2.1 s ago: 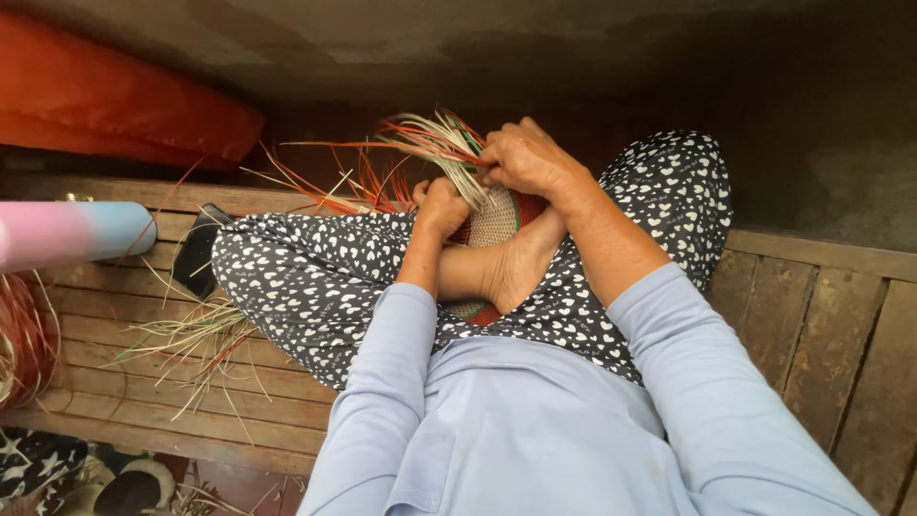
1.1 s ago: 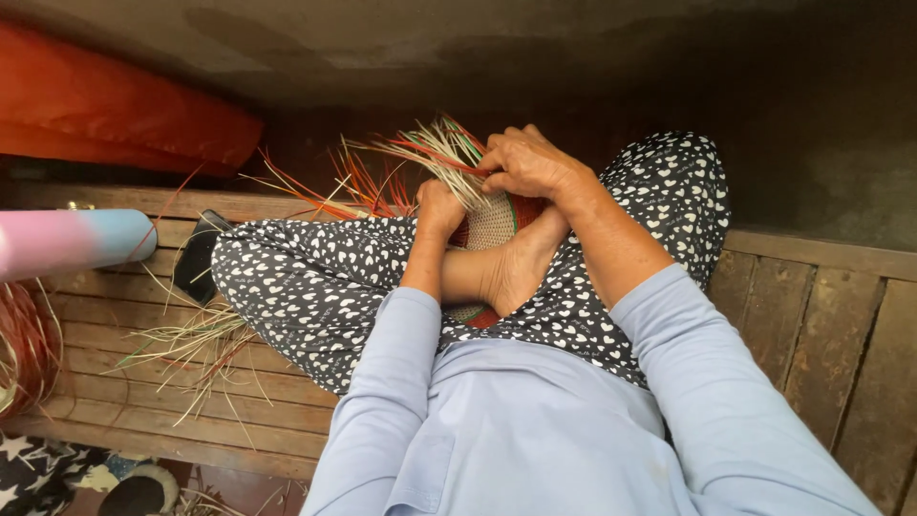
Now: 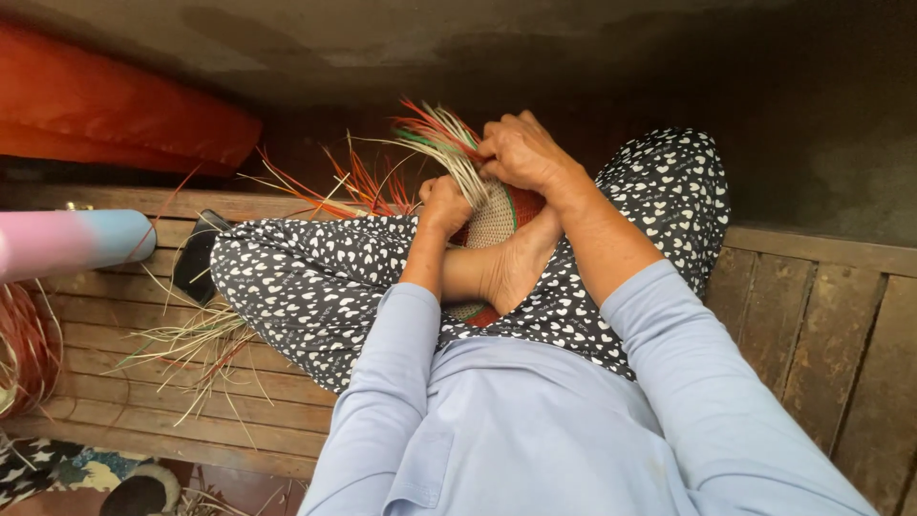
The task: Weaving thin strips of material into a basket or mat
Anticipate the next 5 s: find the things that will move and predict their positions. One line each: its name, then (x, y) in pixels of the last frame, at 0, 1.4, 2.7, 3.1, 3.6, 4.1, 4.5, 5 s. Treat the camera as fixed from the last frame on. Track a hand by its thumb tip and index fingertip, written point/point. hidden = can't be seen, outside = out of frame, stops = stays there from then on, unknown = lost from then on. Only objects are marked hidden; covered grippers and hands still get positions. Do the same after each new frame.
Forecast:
left hand: (488, 192)/(475, 193) (489, 178)/(475, 189) (489, 187)/(487, 189) (485, 174)/(479, 179) (494, 179)/(488, 186) (497, 179)/(491, 185) (483, 178)/(482, 184) (499, 170)/(491, 173)
right hand: (479, 177)/(490, 169) (472, 169)/(482, 161) (482, 168)/(484, 164) (488, 178)/(489, 172) (488, 167)/(489, 163) (498, 168)/(496, 161) (495, 173)/(498, 170) (504, 178)/(500, 167)

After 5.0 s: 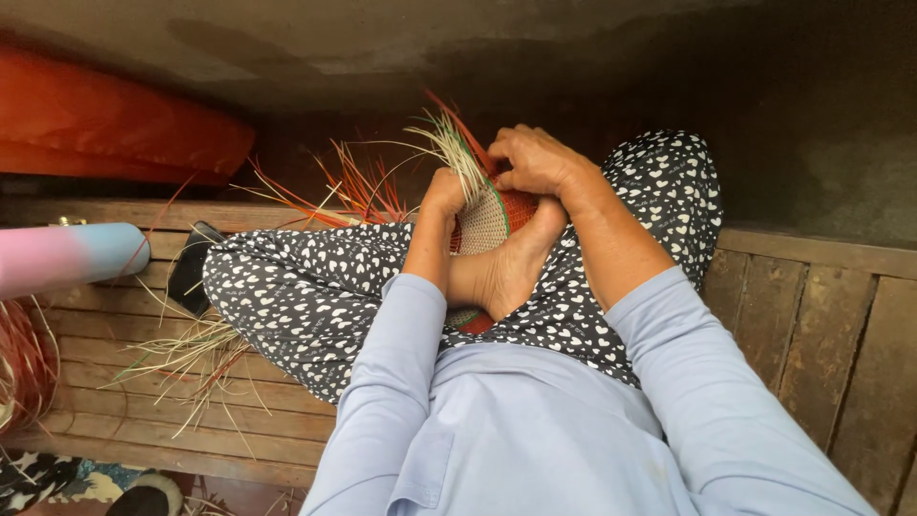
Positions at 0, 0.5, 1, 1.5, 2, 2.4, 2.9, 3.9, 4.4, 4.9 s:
partly woven basket with cream, red and green strips: (489, 219) (493, 218) (492, 218) (495, 218) (495, 217) (491, 218) (487, 223) (468, 226) (485, 213) (493, 204)
left hand: (492, 175)/(484, 177) (490, 181)/(479, 183) (491, 178)/(480, 181) (480, 176)/(477, 182) (477, 180)/(473, 183) (489, 173)/(481, 176) (479, 171)/(478, 175) (337, 45)/(316, 74) (448, 88)/(417, 57) (473, 136)/(461, 132)
right hand: (497, 183)/(492, 171) (479, 164)/(485, 159) (491, 169)/(492, 163) (493, 172)/(494, 171) (484, 156)/(489, 151) (490, 158)/(491, 155) (460, 203)/(476, 179) (647, 351)/(598, 400) (593, 251)/(588, 239) (495, 152)/(493, 144)

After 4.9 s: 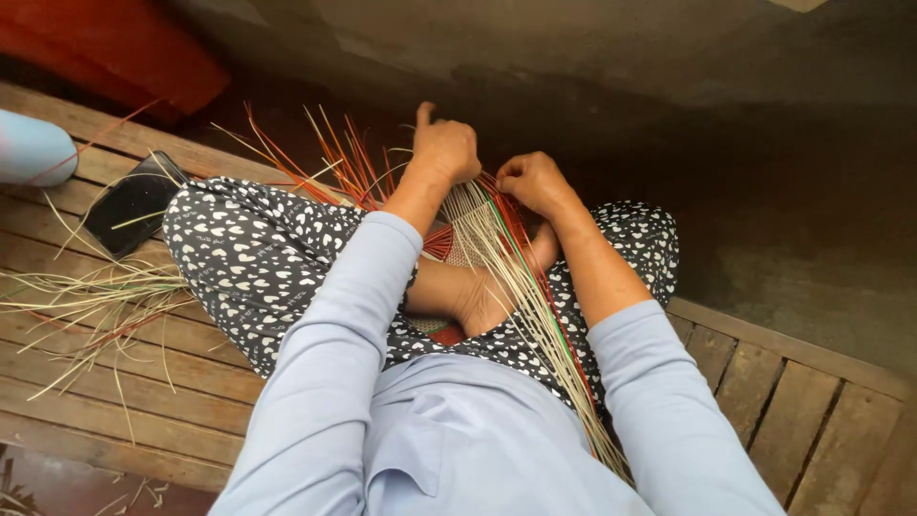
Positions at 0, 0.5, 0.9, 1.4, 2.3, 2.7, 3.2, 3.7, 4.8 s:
partly woven basket with cream, red and green strips: (480, 229) (504, 240) (473, 241) stops
left hand: (477, 162)/(466, 155) (512, 194)/(514, 179) (419, 171)/(424, 161) (145, 248)/(111, 226) (165, 251)/(107, 200) (165, 251)/(108, 204) (160, 248)/(103, 205) (160, 249)/(103, 204) (142, 314)/(116, 263)
right hand: (495, 183)/(494, 175) (528, 152)/(521, 152) (730, 182)/(731, 170) (645, 204)/(641, 199) (643, 202)/(645, 198) (646, 200)/(646, 197) (645, 200)/(646, 199) (649, 197)/(648, 197) (617, 208)/(628, 209)

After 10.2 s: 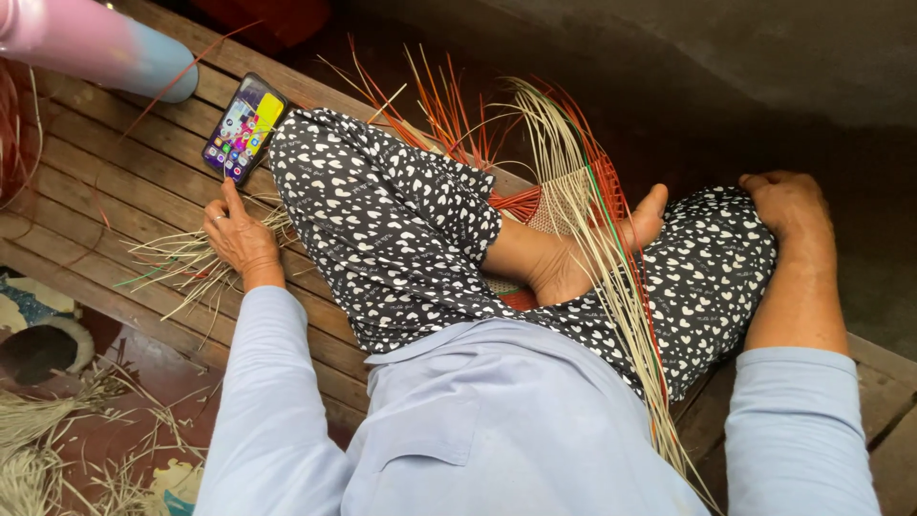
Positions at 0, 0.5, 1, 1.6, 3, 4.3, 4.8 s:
partly woven basket with cream, red and green strips: (572, 198) (572, 198) (572, 198) (572, 198) (569, 196) (580, 218) (577, 202)
left hand: (238, 216)/(225, 179) (239, 217)/(226, 179) (240, 217)/(228, 177) (238, 220)/(222, 177) (554, 160)/(560, 152) (598, 160)/(594, 143) (580, 145)/(568, 141)
right hand: (741, 178)/(753, 183) (740, 178)/(751, 185) (738, 179)/(751, 184) (738, 179)/(748, 183) (595, 143)/(594, 144) (558, 172)/(554, 173) (586, 140)/(589, 149)

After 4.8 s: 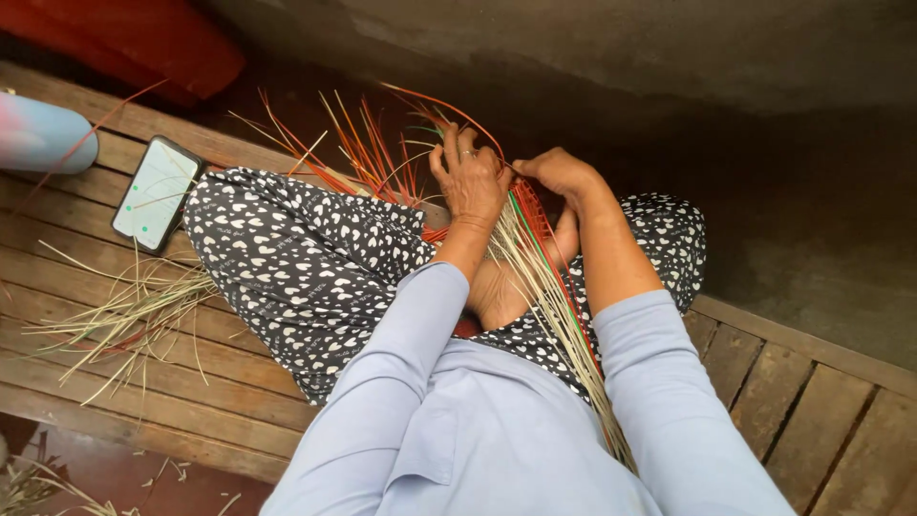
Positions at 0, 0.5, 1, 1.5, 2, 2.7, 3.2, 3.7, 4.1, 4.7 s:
partly woven basket with cream, red and green strips: (512, 222) (517, 223) (516, 239) (512, 219) (515, 228) (513, 217) (505, 223) (499, 213) stops
left hand: (505, 169)/(493, 167) (529, 183)/(515, 176) (525, 189)/(513, 179) (501, 169)/(490, 165) (529, 182)/(516, 177) (500, 168)/(491, 153) (520, 133)/(519, 176) (459, 208)/(457, 207) (460, 218)/(460, 214) (444, 201)/(451, 195)
right hand: (510, 163)/(515, 171) (670, 76)/(664, 79) (487, 177)/(483, 172) (506, 159)/(511, 161) (628, 74)/(624, 80) (511, 156)/(513, 159) (519, 137)/(509, 132) (518, 160)/(515, 161) (515, 170)/(515, 174) (504, 169)/(506, 169)

